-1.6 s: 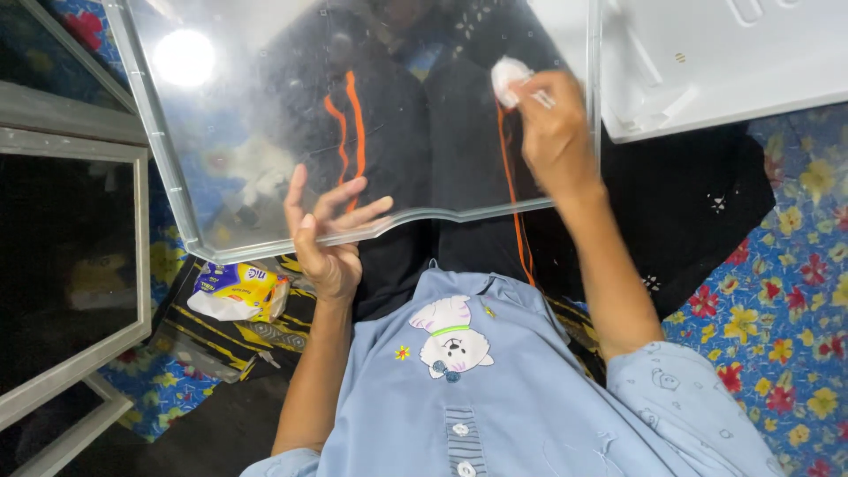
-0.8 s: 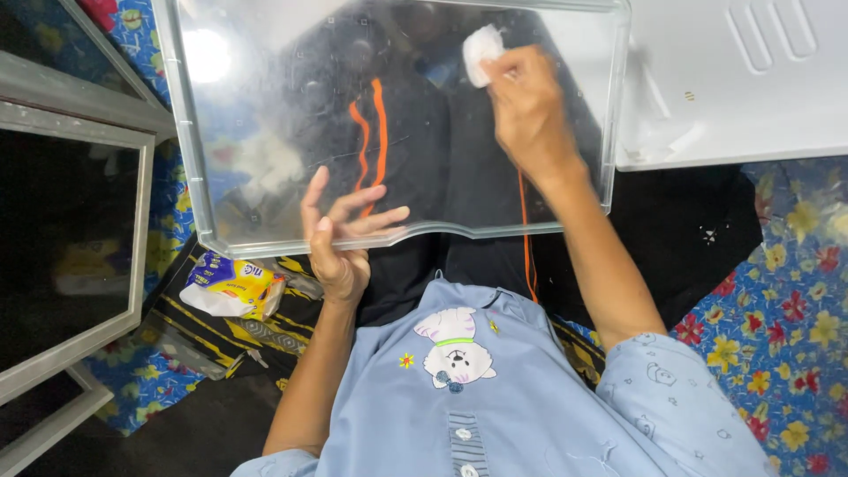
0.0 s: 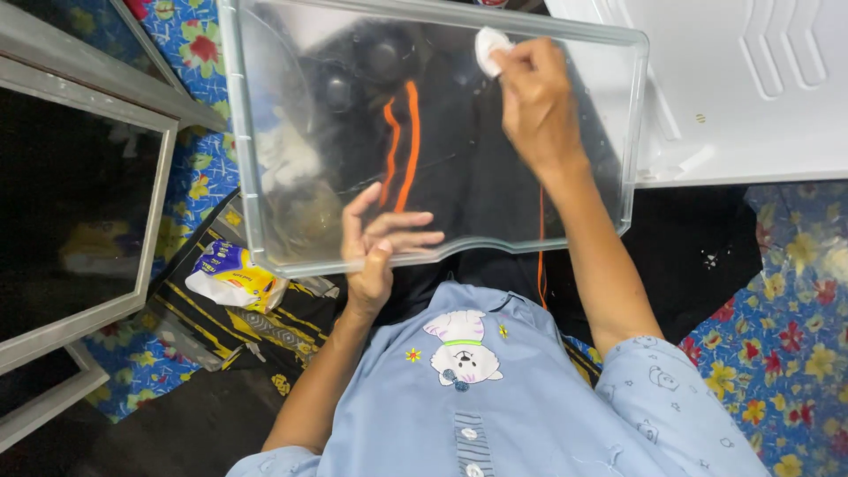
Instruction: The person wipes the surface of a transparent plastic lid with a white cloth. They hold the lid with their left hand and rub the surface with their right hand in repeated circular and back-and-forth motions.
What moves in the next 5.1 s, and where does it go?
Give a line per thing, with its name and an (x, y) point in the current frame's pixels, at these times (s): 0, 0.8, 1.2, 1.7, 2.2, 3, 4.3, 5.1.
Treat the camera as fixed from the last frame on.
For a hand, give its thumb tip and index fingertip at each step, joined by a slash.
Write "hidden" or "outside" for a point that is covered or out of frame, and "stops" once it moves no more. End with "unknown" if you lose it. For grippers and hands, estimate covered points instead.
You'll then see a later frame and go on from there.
transparent plastic lid: (435, 133) (445, 128) (452, 133) (463, 131) (465, 129) (466, 131) (468, 137) (465, 139)
white cloth: (492, 50) (303, 17) (309, 143) (402, 160) (458, 171) (601, 107) (438, 181) (304, 126)
left hand: (388, 237)/(378, 190) (385, 233)/(378, 184) (386, 234)/(382, 184) (381, 229)/(380, 177) (382, 225)/(382, 174) (386, 221)/(383, 175) (371, 214)/(381, 171) (358, 225)/(384, 193)
right hand: (513, 71)/(492, 52) (357, 49)/(316, 24) (335, 165)/(321, 153) (421, 188)/(404, 175) (467, 188)/(457, 183) (614, 127)/(602, 108) (449, 200)/(441, 198) (349, 152)/(306, 136)

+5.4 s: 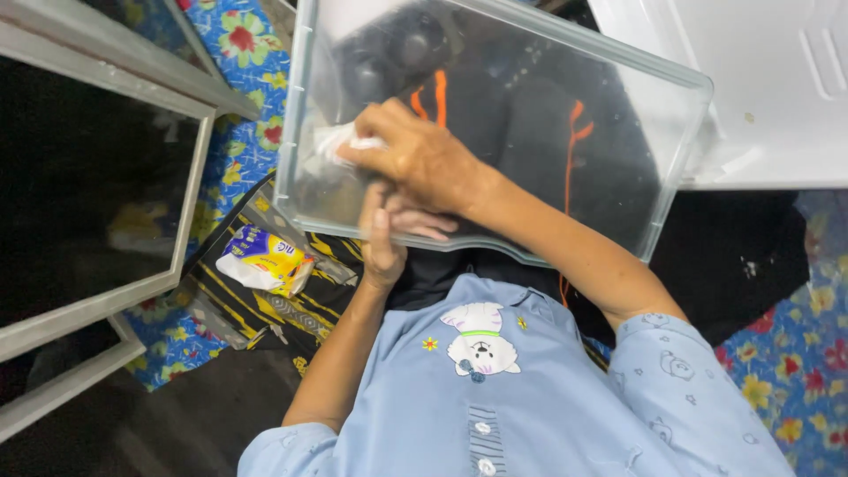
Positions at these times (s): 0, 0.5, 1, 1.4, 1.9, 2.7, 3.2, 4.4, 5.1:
transparent plastic lid: (488, 125) (493, 126) (477, 110) (482, 111) (512, 127) (534, 139) (525, 135) (537, 122) (603, 161)
white cloth: (337, 144) (645, 143) (659, 187) (629, 208) (697, 117) (546, 94) (740, 122) (503, 198) (608, 117)
left hand: (384, 212)/(404, 187) (390, 195)/(406, 157) (384, 200)/(394, 158) (389, 194)/(395, 154) (384, 198)/(390, 158) (378, 197)/(393, 159) (387, 201)/(394, 161) (383, 204)/(388, 162) (429, 230)/(439, 180)
right hand: (372, 166)/(340, 150) (649, 166)/(643, 147) (671, 207)/(660, 195) (630, 223)/(639, 208) (705, 133)/(699, 114) (526, 140)/(528, 125) (751, 143)/(752, 122) (524, 207)/(525, 187) (603, 124)/(614, 98)

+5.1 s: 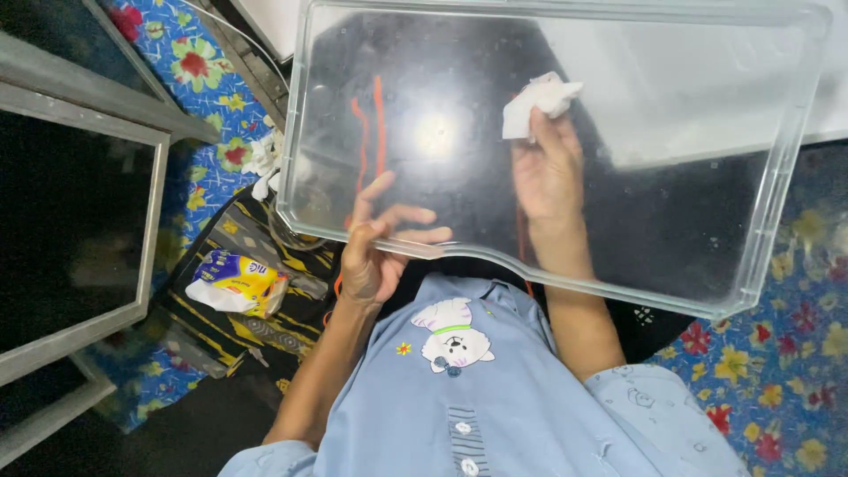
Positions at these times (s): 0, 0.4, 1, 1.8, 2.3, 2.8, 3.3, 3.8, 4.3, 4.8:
transparent plastic lid: (537, 143) (572, 177) (592, 203) (616, 214) (526, 129) (513, 115) (484, 106) (484, 102) (504, 106) (539, 112)
white cloth: (538, 103) (527, 89) (487, 71) (462, 43) (576, 82) (516, 110) (487, 146) (454, 168) (494, 136) (451, 162)
left hand: (380, 225)/(386, 177) (399, 232)/(413, 188) (423, 246)/(439, 203) (436, 249)/(458, 204) (375, 230)/(378, 172) (369, 227)/(366, 174) (367, 214)/(358, 167) (368, 207)/(362, 166) (370, 214)/(367, 171) (377, 223)/(384, 176)
right hand: (534, 109)/(542, 85) (526, 99)/(535, 69) (480, 84)/(486, 57) (457, 62)/(464, 23) (575, 99)/(578, 77) (519, 119)/(520, 97) (487, 157)/(489, 141) (460, 182)/(463, 169) (497, 149)/(498, 132) (450, 176)/(457, 152)

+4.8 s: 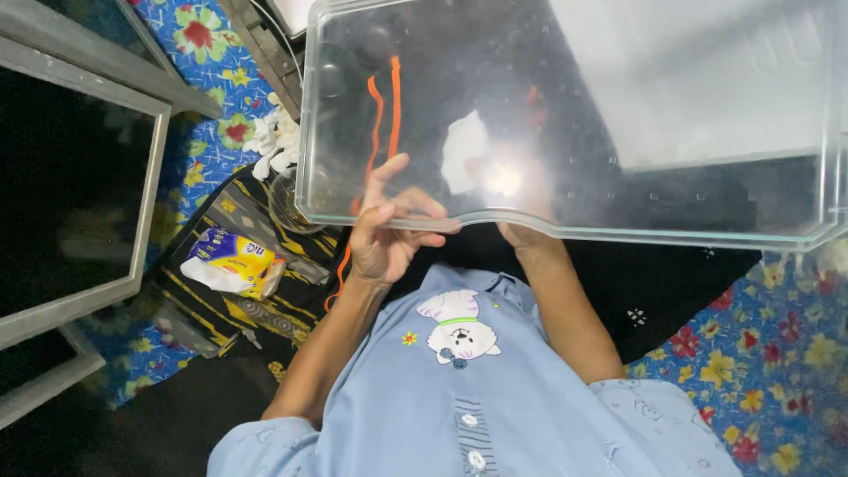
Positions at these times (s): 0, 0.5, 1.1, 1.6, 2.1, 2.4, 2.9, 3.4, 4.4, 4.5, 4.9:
transparent plastic lid: (563, 103) (548, 102) (520, 94) (516, 95) (481, 94) (465, 95) (421, 90) (441, 105) stops
white cloth: (465, 150) (577, 108) (531, 127) (544, 112) (664, 97) (602, 122) (684, 142) (511, 125) (454, 109) (493, 66) (578, 43)
left hand: (389, 207)/(399, 160) (391, 207)/(395, 158) (384, 202)/(382, 148) (384, 202)/(381, 149) (363, 201)/(358, 149) (374, 201)/(359, 149) (370, 212)/(359, 155) (361, 198)/(366, 160) (370, 195)/(366, 152) stops
right hand: (464, 165)/(472, 140) (577, 126)/(576, 110) (534, 140)/(536, 124) (551, 121)/(552, 102) (676, 109)/(678, 95) (609, 128)/(612, 121) (687, 153)/(701, 148) (520, 141)/(514, 142) (472, 125)/(454, 114) (512, 85)/(501, 72) (586, 71)/(580, 47)

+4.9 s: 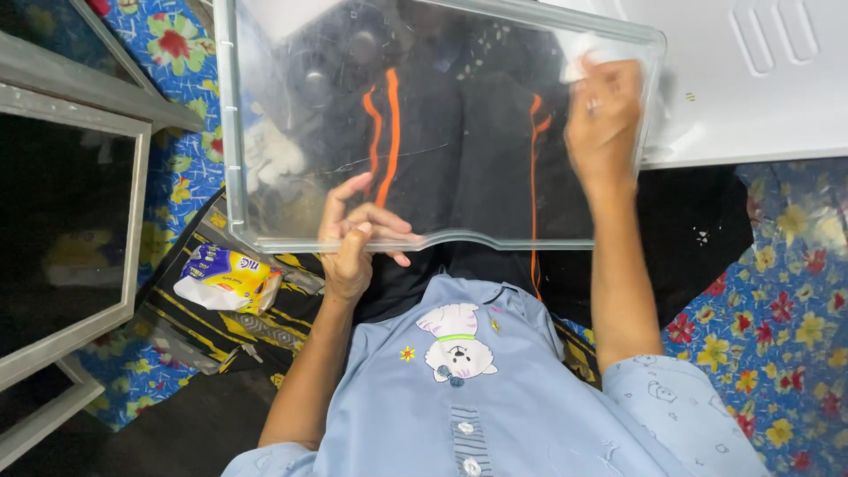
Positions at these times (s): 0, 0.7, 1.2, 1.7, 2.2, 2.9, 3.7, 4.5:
transparent plastic lid: (437, 125) (443, 127) (439, 132) (441, 129) (441, 134) (456, 131) stops
white cloth: (576, 56) (520, 71) (405, 21) (274, 36) (317, 127) (453, 211) (594, 209) (540, 154)
left hand: (369, 222)/(367, 179) (371, 223)/(371, 177) (369, 224)/(368, 181) (367, 223)/(369, 181) (358, 225)/(369, 181) (338, 213)/(364, 177) stops
right hand: (586, 85)/(579, 60) (521, 96)/(523, 101) (416, 35)/(419, 35) (309, 49)/(295, 38) (346, 148)/(317, 135) (468, 226)/(452, 221) (604, 225)/(591, 216) (542, 170)/(533, 159)

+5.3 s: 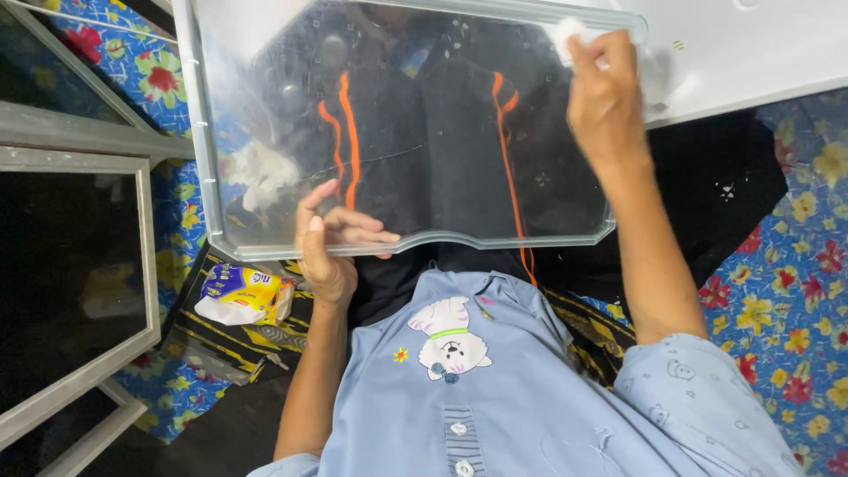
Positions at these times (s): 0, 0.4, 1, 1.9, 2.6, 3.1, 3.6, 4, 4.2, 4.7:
transparent plastic lid: (411, 122) (413, 126) (415, 130) (407, 135) (399, 142) (401, 137) (411, 131) (413, 135) (416, 137) (423, 137)
white cloth: (570, 40) (529, 138) (458, 213) (305, 226) (222, 187) (262, 128) (303, 69) (336, 21) (416, 39) (437, 150)
left hand: (318, 220)/(335, 185) (311, 218)/(331, 182) (306, 219)/(330, 183) (279, 236)/(321, 189) (302, 247)/(346, 212) (305, 234)/(328, 193) (311, 230)/(331, 191) stops
right hand: (585, 64)/(568, 41) (536, 162)/(528, 154) (469, 229)/(455, 223) (324, 250)/(313, 233) (243, 194)/(225, 193) (291, 47)/(271, 48) (283, 42)/(263, 51) (391, 39)/(330, 14) (455, 59)/(414, 35) (469, 166)/(446, 149)

